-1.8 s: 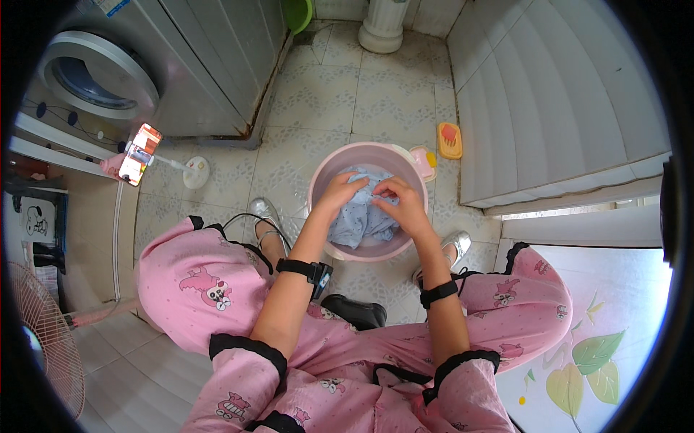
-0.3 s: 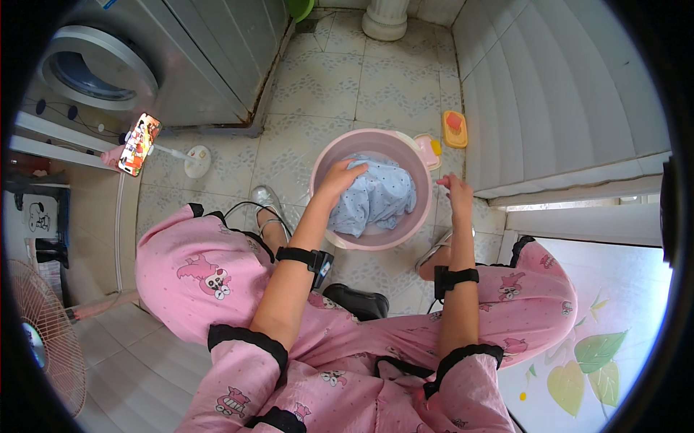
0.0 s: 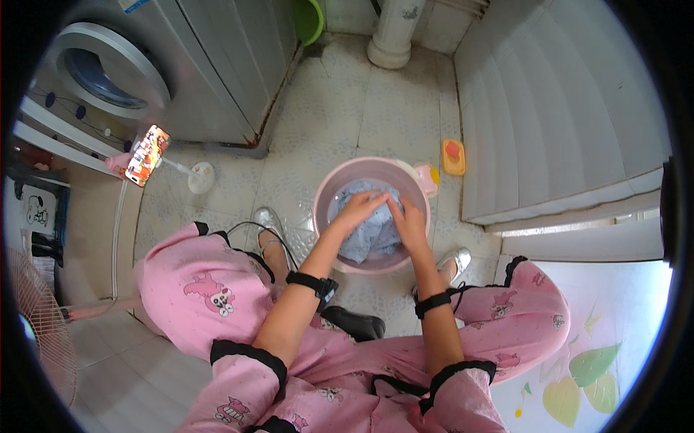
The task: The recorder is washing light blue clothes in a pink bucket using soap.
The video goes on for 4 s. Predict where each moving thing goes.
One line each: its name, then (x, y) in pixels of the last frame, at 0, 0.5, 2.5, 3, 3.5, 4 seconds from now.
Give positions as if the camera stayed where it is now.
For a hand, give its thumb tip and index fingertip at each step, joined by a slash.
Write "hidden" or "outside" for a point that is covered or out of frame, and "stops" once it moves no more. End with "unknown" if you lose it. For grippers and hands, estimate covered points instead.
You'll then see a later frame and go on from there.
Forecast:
light blue dotted garment: (367, 225) (380, 215) (366, 218) stops
left hand: (384, 193)/(385, 199) (363, 211)/(351, 205) (361, 265)/(354, 254) (358, 263)/(354, 252) (354, 215)/(344, 189) (355, 239)/(361, 205)
right hand: (392, 201)/(397, 199) (424, 192)/(422, 193) (360, 257)/(372, 241) (360, 261)/(369, 248) (390, 218)/(398, 202) (374, 250)/(379, 213)

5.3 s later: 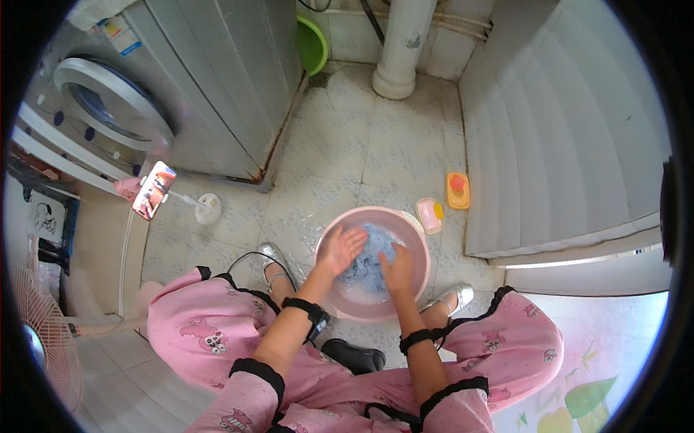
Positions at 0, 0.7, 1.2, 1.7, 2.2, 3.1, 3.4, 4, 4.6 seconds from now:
light blue dotted garment: (368, 258) (361, 258) (361, 257) (364, 256) (358, 251) (366, 256) (365, 255) (378, 250) (374, 244)
right hand: (377, 258)/(391, 244) (386, 255)/(388, 245) (380, 261)/(380, 253) (375, 269)/(371, 263) (367, 270)/(363, 263) (383, 277)/(381, 271) (387, 277)/(387, 264) (398, 266)/(400, 244) (375, 247)/(381, 234)

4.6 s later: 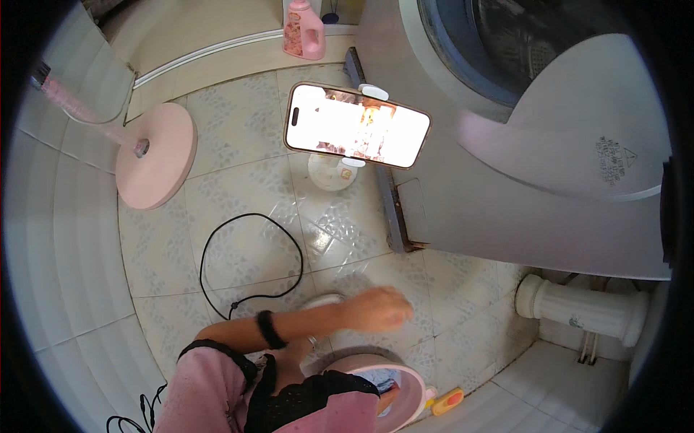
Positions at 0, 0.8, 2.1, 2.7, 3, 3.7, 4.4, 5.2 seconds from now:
left hand: (397, 321)/(404, 314) (304, 152)/(280, 88) (292, 151)/(280, 108) (290, 148)/(280, 107) (283, 145)/(279, 110) (347, 206)/(367, 159) (388, 202)/(412, 145) (353, 199)/(369, 137)

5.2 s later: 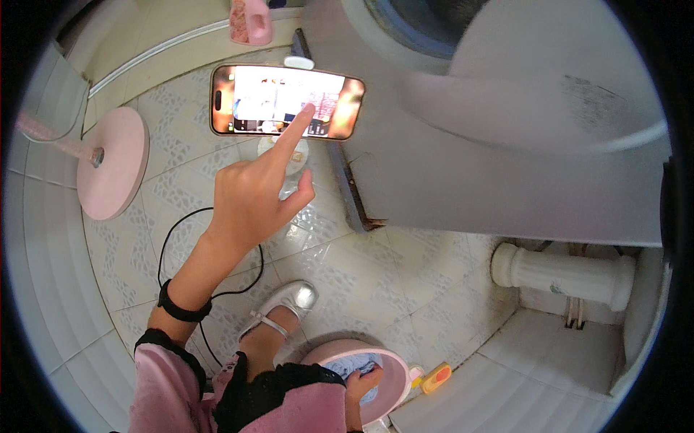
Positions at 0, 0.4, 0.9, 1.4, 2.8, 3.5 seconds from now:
light blue dotted garment: (354, 369) (337, 351) (330, 349) (354, 363) (338, 350) (353, 367)
left hand: (300, 178)/(308, 111) (451, 344)/(476, 341) (379, 386)/(385, 376) (352, 377)/(390, 369) (339, 361)/(358, 345) (364, 370)/(385, 352)
right hand: (359, 372)/(373, 365) (354, 376)/(381, 378) (337, 378)/(347, 381) (351, 391)/(375, 387) (347, 379)/(371, 371) (376, 415)/(391, 415)

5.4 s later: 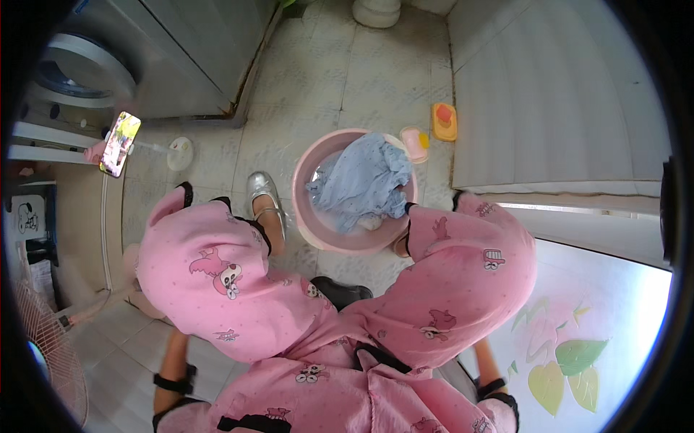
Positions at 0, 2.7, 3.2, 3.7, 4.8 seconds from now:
light blue dotted garment: (362, 182) (362, 182) (362, 182) (362, 182) (376, 179)

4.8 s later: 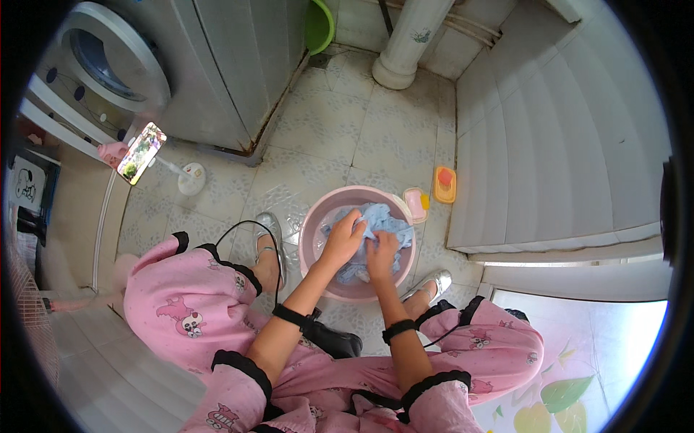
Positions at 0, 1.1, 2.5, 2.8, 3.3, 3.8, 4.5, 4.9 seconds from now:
light blue dotted garment: (371, 236) (347, 236) (357, 238) (359, 240) (365, 245) (361, 233) (372, 229) (353, 241)
left hand: (364, 223)/(358, 220) (319, 231)/(341, 224) (367, 240)/(377, 241) (374, 240)/(385, 242) (348, 226)/(359, 229) (336, 201)/(347, 208) (339, 197)/(336, 194) (367, 234)/(379, 238)
right hand: (369, 243)/(376, 233) (314, 260)/(332, 267) (371, 226)/(382, 241) (383, 222)/(396, 238) (410, 253)/(424, 255) (420, 220)/(420, 212) (449, 200)/(426, 204) (367, 222)/(375, 228)

